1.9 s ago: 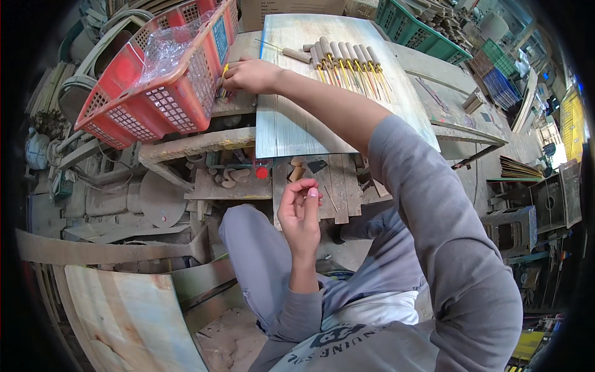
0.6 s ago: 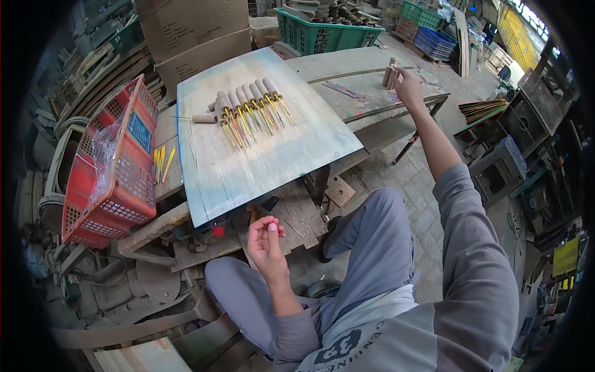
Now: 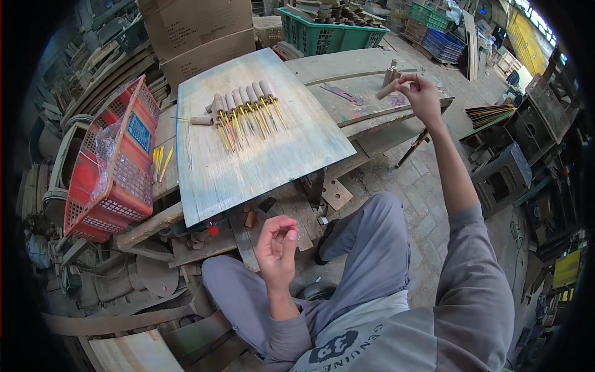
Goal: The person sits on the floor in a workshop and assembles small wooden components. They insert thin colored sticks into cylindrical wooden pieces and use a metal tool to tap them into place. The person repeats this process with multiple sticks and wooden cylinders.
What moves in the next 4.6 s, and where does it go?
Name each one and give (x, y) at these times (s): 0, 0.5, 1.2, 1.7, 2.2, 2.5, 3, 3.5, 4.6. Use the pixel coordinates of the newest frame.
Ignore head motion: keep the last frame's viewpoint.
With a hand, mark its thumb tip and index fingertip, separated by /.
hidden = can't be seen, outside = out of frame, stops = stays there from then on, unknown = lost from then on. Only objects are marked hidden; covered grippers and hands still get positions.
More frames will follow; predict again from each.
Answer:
thin yellow stick with red tip: hidden (333, 202) (318, 224) (322, 254) (331, 263) (333, 261) (325, 267) (319, 270) (322, 262)
hollow wooden cylinder: (388, 89) (310, 226) (283, 247) (295, 252) (304, 257) (308, 254) (299, 264) (297, 265) (300, 261)
left hand: (295, 232)/(291, 222) (315, 234)/(314, 215) (289, 254)/(283, 233) (296, 259)/(299, 239) (305, 264)/(312, 243) (309, 263)/(313, 240) (311, 268)/(301, 257) (312, 270)/(300, 256) (312, 270)/(308, 249)
right hand: (399, 89)/(401, 84) (328, 160)/(316, 175) (343, 209)/(324, 208) (322, 256)/(318, 251) (333, 266)/(319, 263) (335, 264)/(320, 263) (332, 267)/(313, 271) (320, 264)/(317, 266) (329, 259)/(315, 263)

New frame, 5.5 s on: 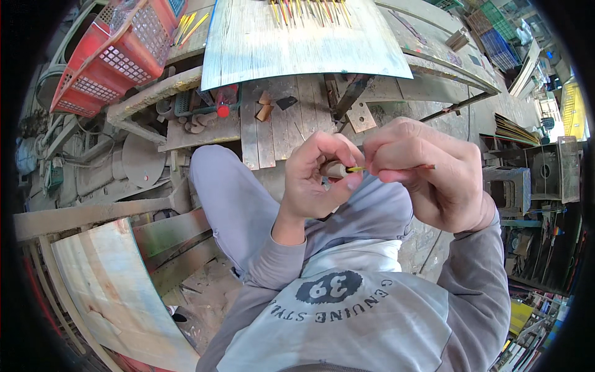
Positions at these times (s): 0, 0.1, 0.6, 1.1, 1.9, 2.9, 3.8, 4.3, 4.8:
thin yellow stick with red tip: (386, 168) (385, 170) (383, 177) (382, 181) (386, 182) (375, 186) (365, 184) (361, 181) (365, 185)
hollow wooden cylinder: (335, 169) (335, 170) (337, 174) (333, 175) (330, 177) (329, 175) (323, 173) stops
left hand: (359, 177)/(345, 161) (357, 177)/(344, 160) (355, 183)/(342, 161) (352, 187)/(342, 165) (351, 187)/(339, 169) (349, 183)/(341, 164) (341, 182)/(336, 162) stops
right hand: (391, 165)/(387, 168) (389, 170)/(385, 170) (384, 179)/(381, 175) (387, 180)/(379, 179) (382, 190)/(380, 179) (374, 186)/(373, 183) (372, 190)/(356, 182) (362, 178)/(358, 178) (369, 181)/(360, 182)

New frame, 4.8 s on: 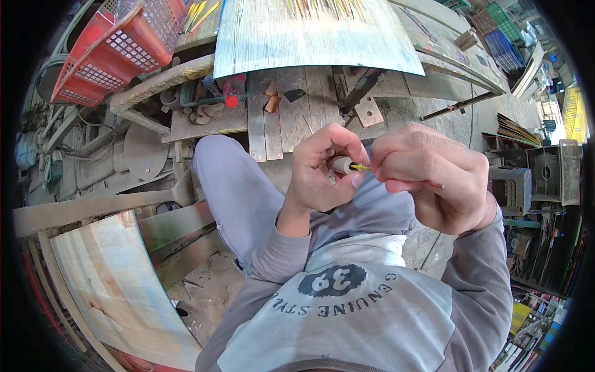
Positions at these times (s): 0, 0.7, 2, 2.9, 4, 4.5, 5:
thin yellow stick with red tip: (392, 176) (390, 176) (380, 166) (388, 172) (401, 165) (398, 170) (397, 179)
hollow wooden cylinder: (342, 165) (340, 165) (342, 162) (351, 166) (363, 160) (359, 163) (357, 166)
left hand: (360, 173)/(355, 153) (358, 174)/(354, 154) (356, 166)/(351, 153) (374, 175)/(351, 146) (379, 173)/(373, 148) (371, 172)/(360, 152) (370, 174)/(361, 159)
right hand: (394, 172)/(389, 173) (395, 184)/(386, 174) (396, 170)/(381, 165) (400, 179)/(389, 170) (409, 169)/(403, 162) (408, 176)/(398, 169) (406, 181)/(397, 175)

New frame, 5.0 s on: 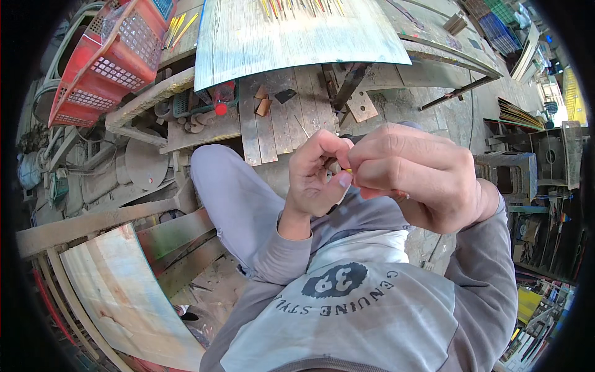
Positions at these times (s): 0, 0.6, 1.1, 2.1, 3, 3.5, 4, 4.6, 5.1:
thin yellow stick with red tip: (372, 181) (341, 169) (335, 164) (354, 95) hidden hidden (370, 117) stops
hollow wooden cylinder: (336, 168) (332, 163) (334, 163) (316, 107) hidden hidden (335, 126) (331, 124) (336, 121)
flat rusty metal wrench: (403, 12) (403, 12) (403, 12) (472, 79) (448, 123) (485, 121) (455, 108) (457, 118) (460, 117)
left hand: (349, 175)/(340, 161) (337, 169)/(331, 161) (337, 167)/(327, 157) (329, 105)/(323, 104) (330, 132)/(326, 129) (333, 134)/(328, 131) (350, 133)/(347, 115) (349, 132)/(345, 116) (347, 127)/(345, 114)
right hand: (385, 182)/(369, 179) (446, 29)/(430, 23) (419, 20)/(427, 21) (430, 91)/(447, 97) (435, 118)/(445, 136) (428, 120)/(431, 126) (396, 112)/(393, 107) (395, 118)/(394, 114) (398, 111)/(402, 116)

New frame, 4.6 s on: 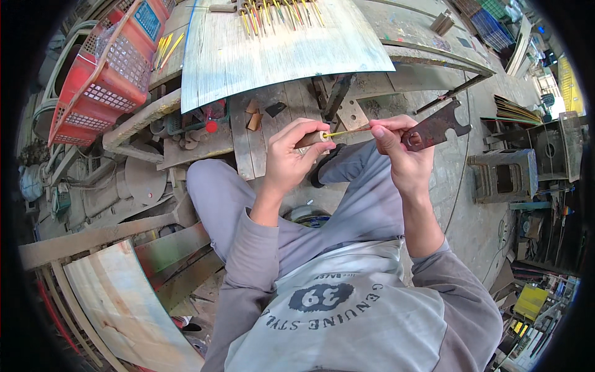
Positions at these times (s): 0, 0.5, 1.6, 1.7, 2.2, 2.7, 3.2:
flat rusty metal wrench: (436, 126) (439, 125) (390, 128) (382, 134) (482, 124) (388, 142) (414, 34)
left hand: (332, 145)/(327, 130) (329, 141)/(326, 128) (314, 147)/(313, 143) (314, 147)/(314, 144) (315, 146)/(317, 145) (317, 151)/(316, 149) (321, 146)/(317, 134)
right hand: (375, 130)/(375, 125) (379, 122)/(384, 126) (403, 148)/(399, 131) (414, 148)/(407, 129) (444, 158)/(431, 137) (411, 165)/(410, 135) (416, 49)/(419, 51)

